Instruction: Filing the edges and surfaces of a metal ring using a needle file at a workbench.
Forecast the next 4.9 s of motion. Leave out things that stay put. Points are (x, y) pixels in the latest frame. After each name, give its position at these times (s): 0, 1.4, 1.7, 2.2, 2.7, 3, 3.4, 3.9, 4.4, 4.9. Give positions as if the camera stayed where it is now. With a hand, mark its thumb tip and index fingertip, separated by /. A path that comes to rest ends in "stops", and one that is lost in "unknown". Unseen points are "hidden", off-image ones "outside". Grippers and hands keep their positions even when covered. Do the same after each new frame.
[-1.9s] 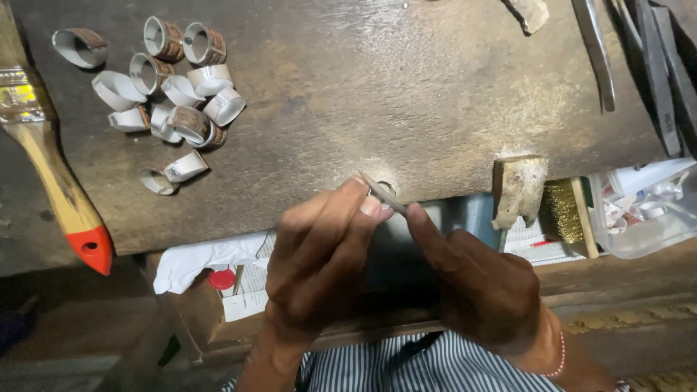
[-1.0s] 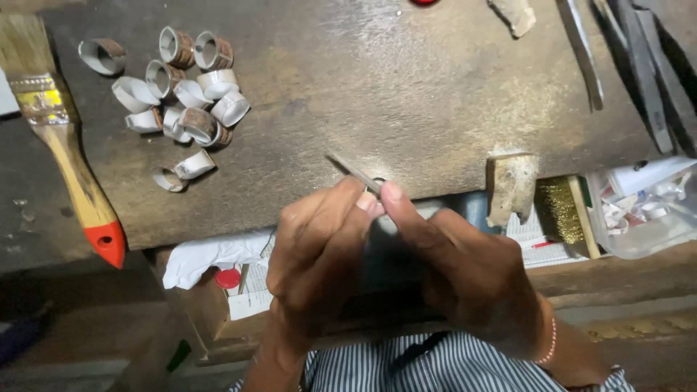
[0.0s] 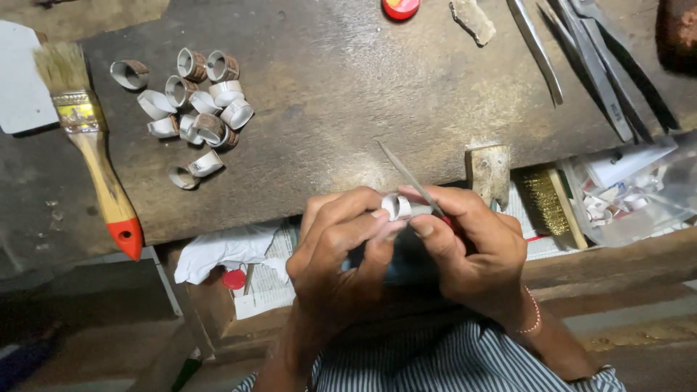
metal ring: (396, 207) (409, 231) (401, 234) (406, 232) (404, 221) (403, 222) (401, 226) (374, 184) (368, 190) (371, 185)
needle file with red handle: (412, 181) (421, 212) (417, 226) (427, 227) (421, 211) (421, 213) (421, 218) (410, 177) (388, 179) (398, 185)
left hand: (395, 228)/(382, 222) (402, 243)/(401, 225) (379, 228)/(387, 214) (409, 248)/(404, 210) (413, 244)/(389, 199) (414, 245)/(393, 198) (403, 235)/(393, 216) (372, 204)/(371, 197) (367, 208)/(368, 198) (375, 205)/(376, 198)
right hand: (423, 220)/(414, 194) (426, 226)/(428, 220) (404, 241)/(423, 231) (406, 238)/(433, 226) (414, 233)/(434, 214) (413, 235)/(434, 214) (416, 235)/(435, 217) (437, 219)/(436, 182) (438, 233)/(412, 197) (432, 236)/(423, 200)

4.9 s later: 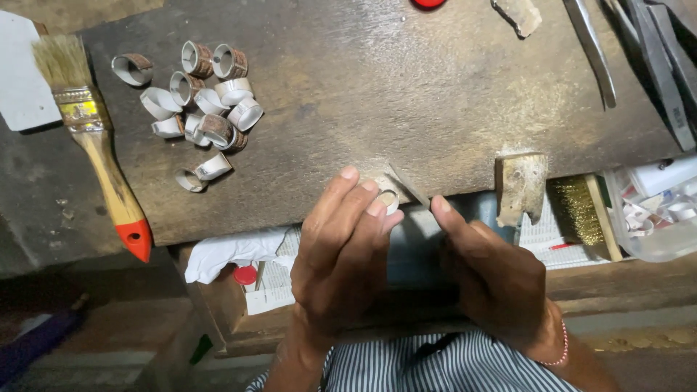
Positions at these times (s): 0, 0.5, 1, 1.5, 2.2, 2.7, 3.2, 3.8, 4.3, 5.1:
needle file with red handle: (415, 192) (404, 209) (389, 188) (395, 195) (389, 187) (389, 182) (399, 197) (388, 189) (399, 186) (402, 199)
left hand: (390, 224)/(392, 216) (399, 212)/(385, 207) (395, 203)/(386, 210) (393, 206)/(389, 209) (393, 204)/(382, 219) (393, 205)/(383, 207) (402, 207)/(381, 206) (394, 204)/(381, 206) (397, 210)/(386, 211) (385, 211)/(380, 230)
right hand: (450, 247)/(442, 210) (440, 271)/(430, 224) (434, 250)/(416, 203) (444, 254)/(427, 210) (439, 247)/(417, 202) (437, 246)/(419, 195) (452, 250)/(426, 217) (439, 255)/(417, 208) (455, 248)/(425, 214) (422, 272)/(431, 214)

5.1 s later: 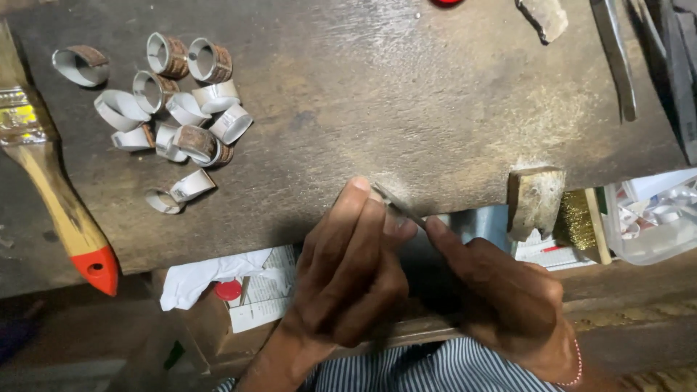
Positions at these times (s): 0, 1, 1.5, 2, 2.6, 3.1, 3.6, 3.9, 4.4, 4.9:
metal ring: (389, 209) (387, 222) (385, 223) (383, 225) (385, 223) (386, 220) stops
needle file with red handle: (406, 210) (395, 192) (408, 198) (405, 205) (404, 203) (415, 200) (411, 205) (407, 208) (396, 196) (405, 205)
left hand: (397, 232)/(391, 252) (396, 244)/(395, 249) (391, 254)/(398, 245) (397, 239)/(393, 243) (396, 250)/(391, 247) (418, 233)/(385, 239) (399, 237)/(393, 239) (401, 235)/(397, 248) (398, 232)/(397, 240) (400, 230)/(393, 234)
right hand: (428, 287)/(439, 228) (455, 244)/(424, 215) (465, 267)/(433, 224) (453, 281)/(430, 234) (451, 275)/(424, 236) (457, 258)/(443, 218) (450, 269)/(434, 229) (458, 262)/(435, 233) (456, 266)/(424, 222) (459, 280)/(441, 230)

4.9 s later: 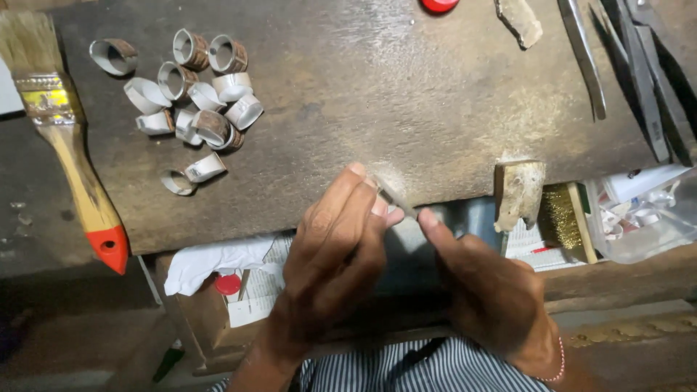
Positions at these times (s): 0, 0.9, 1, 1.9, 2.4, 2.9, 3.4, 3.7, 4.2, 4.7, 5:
needle file with red handle: (399, 201) (379, 192) (371, 184) (389, 193) (391, 196) (384, 196) (383, 191) (398, 206) (398, 204) (392, 193) (402, 199)
left hand: (393, 213)/(386, 214) (380, 230)/(381, 219) (379, 231)/(381, 221) (381, 234)/(383, 226) (387, 241)/(386, 226) (385, 233)/(386, 229) (389, 238)/(389, 227) (386, 215)/(386, 221) (393, 226)/(392, 225) (390, 226)/(389, 225) (391, 221)/(388, 221)
right hand: (449, 273)/(432, 223) (446, 246)/(408, 210) (432, 232)/(403, 200) (458, 248)/(414, 216) (455, 248)/(418, 217) (436, 251)/(411, 218) (443, 242)/(408, 212) (452, 268)/(430, 231) (455, 261)/(429, 230) (449, 261)/(419, 218) (458, 254)/(433, 221)

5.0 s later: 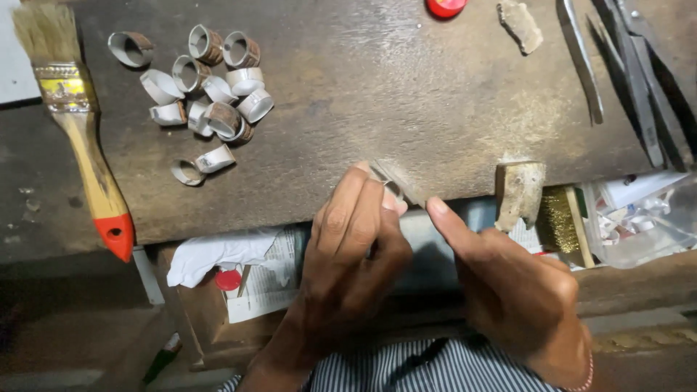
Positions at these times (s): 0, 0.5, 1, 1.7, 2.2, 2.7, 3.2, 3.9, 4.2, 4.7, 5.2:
needle file with red handle: (405, 189) (404, 198) (397, 189) (381, 163) (405, 192) (405, 188) (405, 198) (378, 161) (400, 194) (397, 184) (389, 169)
right hand: (460, 245)/(436, 212) (452, 270)/(436, 220) (461, 242)/(427, 212) (436, 238)/(408, 189) (467, 255)/(439, 215) (469, 255)/(439, 216) (467, 259)/(437, 222) (429, 229)/(408, 186) (458, 261)/(432, 218) (450, 248)/(425, 214) (445, 237)/(418, 196)

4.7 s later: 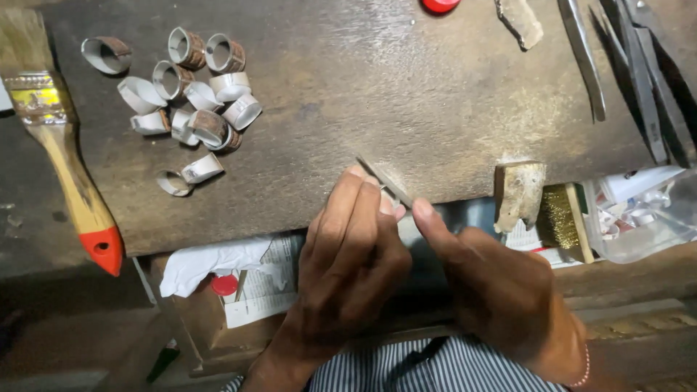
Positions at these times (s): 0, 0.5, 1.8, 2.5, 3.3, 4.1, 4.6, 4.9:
metal ring: (389, 197) (391, 197) (391, 199) (385, 200) (387, 200) (386, 203) (391, 203) (428, 247)
needle file with red handle: (393, 187) (385, 172) (410, 200) (401, 198) (405, 201) (389, 178) (431, 175) (444, 209)
left hand: (395, 218)/(393, 215) (394, 225)/(396, 215) (400, 217)/(397, 215) (397, 214)/(393, 217) (392, 218)/(394, 215) (389, 214)/(388, 215) (397, 213)/(391, 217) (423, 274)/(410, 266)
right hand: (449, 252)/(423, 219) (443, 241)/(415, 200) (468, 276)/(437, 226) (460, 278)/(430, 226) (464, 277)/(430, 225) (446, 252)/(418, 198) (457, 229)/(452, 183) (446, 245)/(449, 226)

